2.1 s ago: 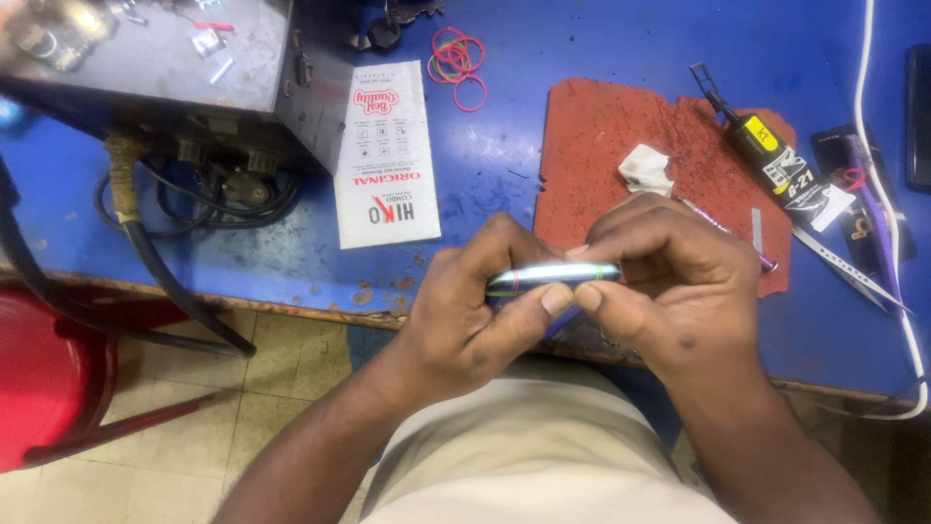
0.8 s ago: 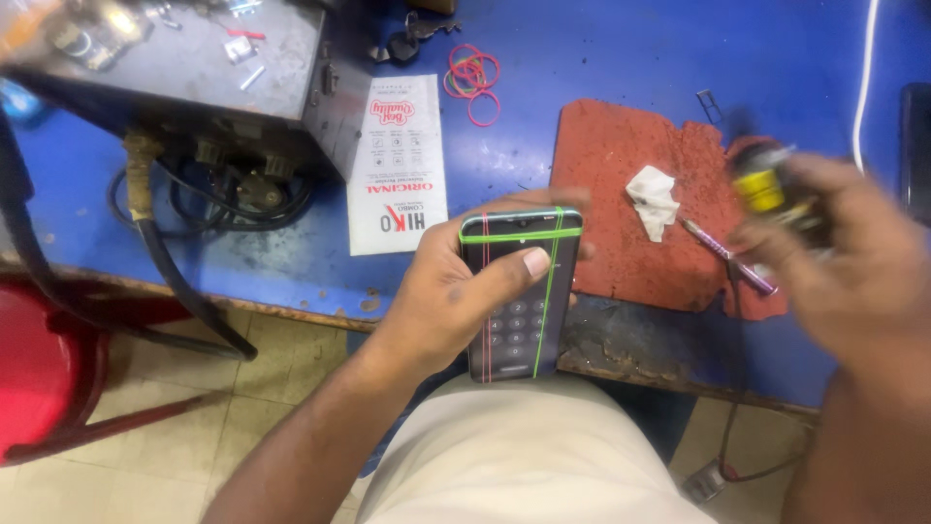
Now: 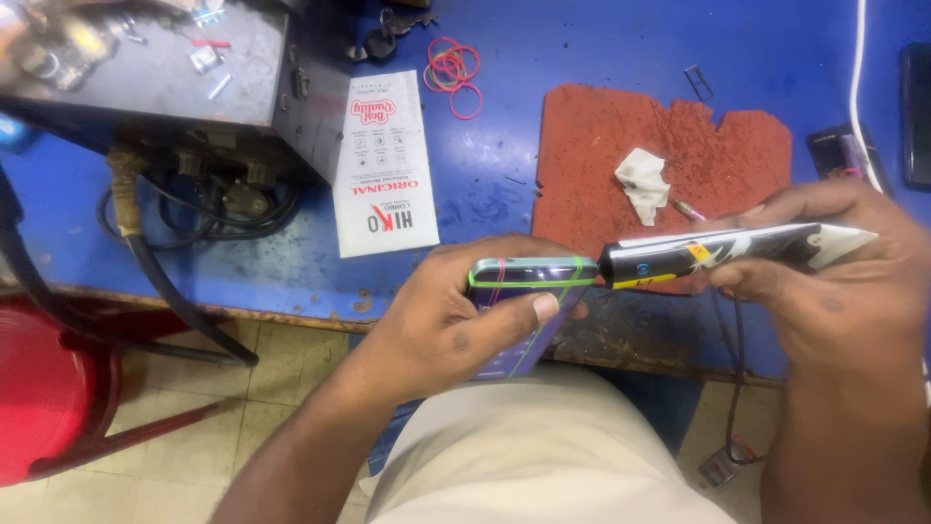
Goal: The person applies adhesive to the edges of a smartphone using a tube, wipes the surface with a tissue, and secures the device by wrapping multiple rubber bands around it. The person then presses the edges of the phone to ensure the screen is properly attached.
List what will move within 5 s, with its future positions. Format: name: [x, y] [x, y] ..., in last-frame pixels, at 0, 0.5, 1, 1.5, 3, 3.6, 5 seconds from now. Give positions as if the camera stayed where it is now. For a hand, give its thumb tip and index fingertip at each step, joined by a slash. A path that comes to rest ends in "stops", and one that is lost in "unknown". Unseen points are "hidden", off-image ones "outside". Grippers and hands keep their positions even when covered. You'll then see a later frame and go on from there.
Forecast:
black adhesive tube with yellow label: [727, 252] [791, 244] [743, 295] [731, 294] [740, 297] [762, 286] [636, 242]
crumpled white tissue: [642, 183] [642, 183] [642, 183] [642, 183] [642, 183] [642, 183] [562, 276]
left hand: [553, 307]/[576, 274] [550, 294]/[568, 268] [555, 290]/[574, 267] [553, 289]/[574, 266] [553, 290]/[572, 268] [549, 288]/[570, 266] [555, 305]/[569, 283]
right hand: [733, 255]/[758, 228] [838, 283]/[860, 250] [781, 313]/[813, 279] [761, 305]/[795, 283] [772, 303]/[805, 276] [793, 285]/[824, 263] [568, 278]/[575, 262]

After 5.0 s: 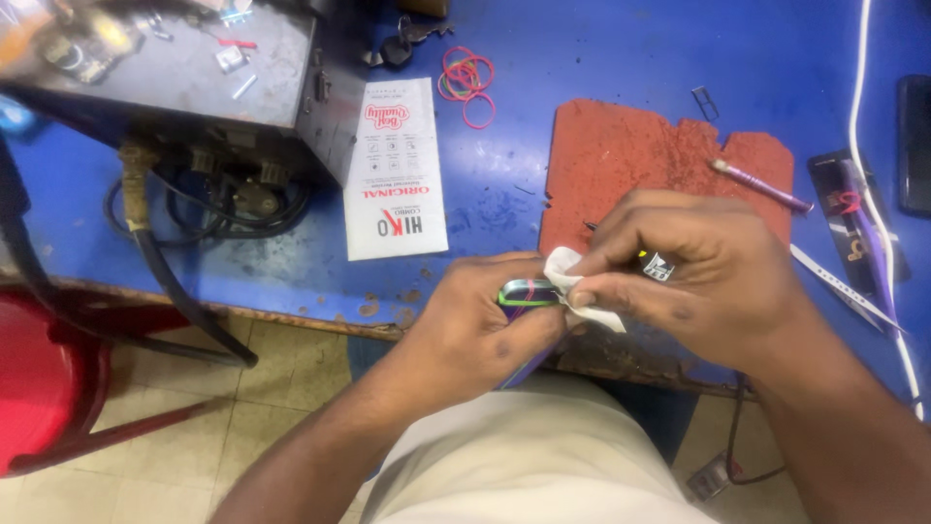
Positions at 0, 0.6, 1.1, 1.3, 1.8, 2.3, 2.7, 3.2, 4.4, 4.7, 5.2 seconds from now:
smartphone with rubber bands around it: [535, 317] [531, 319] [542, 306] [538, 301] [523, 297] [524, 296] [512, 279] [471, 289] [429, 295] [447, 296] [485, 302]
crumpled white tissue: [577, 285] [677, 147] [650, 164] stops
pink rubber band: hidden hidden hidden hidden hidden hidden hidden hidden [544, 104] [577, 225] [575, 252]
pink rubber band: [477, 111] [477, 111] [477, 111] [477, 111] [477, 111] [477, 111] [477, 111] [477, 111] [502, 126] [501, 170] [501, 170]
small black tube cap: hidden hidden hidden hidden hidden [642, 150] [607, 99] stops
left hand: [566, 314]/[578, 292] [568, 300]/[583, 278] [574, 306]/[597, 268] [573, 285]/[590, 256] [562, 261]/[585, 225] [548, 252]/[552, 211] [476, 213]/[509, 180] [486, 273]/[506, 230] [439, 255]/[457, 214] [461, 255]/[481, 214] [507, 283]/[531, 239]
right hand: [579, 287]/[585, 272] [700, 127]/[702, 110] [634, 283]/[635, 252] [621, 288]/[623, 239] [627, 222]/[560, 217] [642, 206]/[642, 154] [569, 330]/[572, 258] [537, 337]/[526, 298] [574, 96]/[580, 88] [609, 217]/[612, 209] [600, 259]/[600, 247]

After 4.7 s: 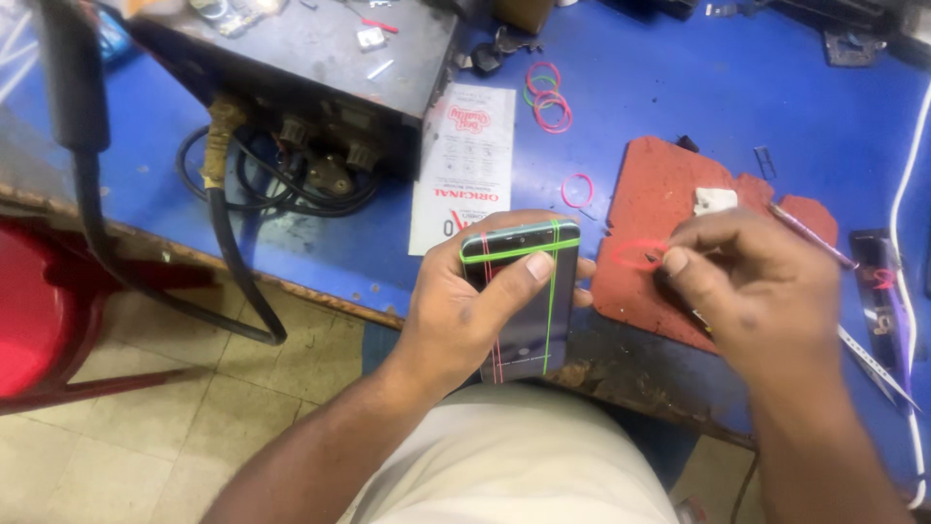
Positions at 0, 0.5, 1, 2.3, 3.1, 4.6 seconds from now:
smartphone with rubber bands around it: [519, 298] [560, 310] [587, 327] [586, 123] [662, 203] [577, 277]
pink rubber band: [640, 253] [637, 277] [706, 311] [625, 271] [654, 234] [600, 291]
left hand: [545, 261]/[564, 226] [588, 295]/[611, 258] [612, 326]/[635, 293] outside [685, 133]/[651, 85] [555, 198]/[552, 180]
right hand: [673, 250]/[678, 243] [661, 289]/[662, 277] [758, 329]/[746, 327] [710, 436]/[695, 446] [707, 365]/[688, 275] [656, 359]/[676, 344]

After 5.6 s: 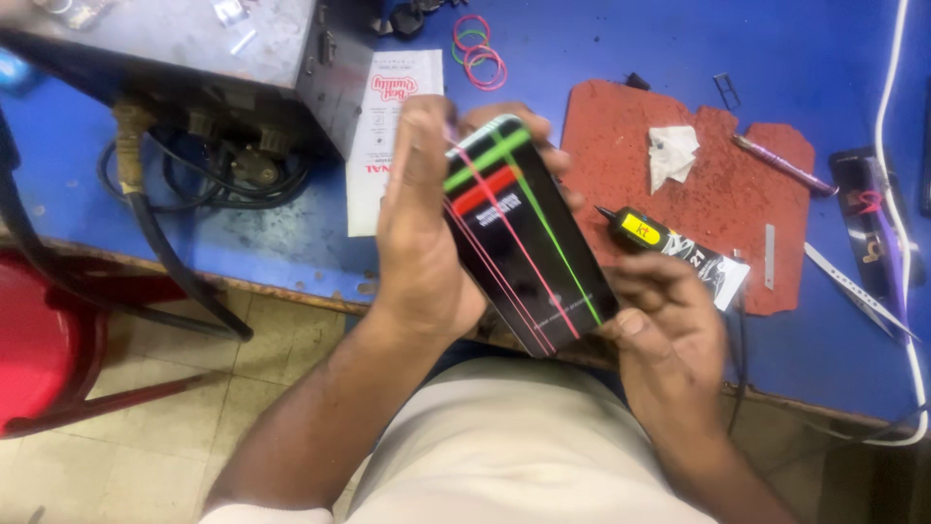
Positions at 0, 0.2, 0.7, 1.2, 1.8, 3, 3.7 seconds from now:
smartphone with rubber bands around it: [524, 237] [533, 261] [536, 274] [514, 275] [530, 278] [546, 282] [538, 286]
pink rubber band: [521, 247] [534, 264] [538, 273] [518, 278] [533, 279] [550, 282] [541, 286]
left hand: [411, 130]/[469, 138] [474, 154]/[521, 159] [452, 150]/[548, 169] [403, 161]/[537, 186] [425, 180]/[562, 200] [460, 183]/[580, 216] [451, 177]/[577, 224]
right hand: [618, 316]/[620, 277] [569, 324]/[561, 285] [566, 333]/[557, 296] [570, 345]/[548, 299] [584, 333]/[548, 295] [607, 302]/[550, 273] [598, 317]/[545, 290]

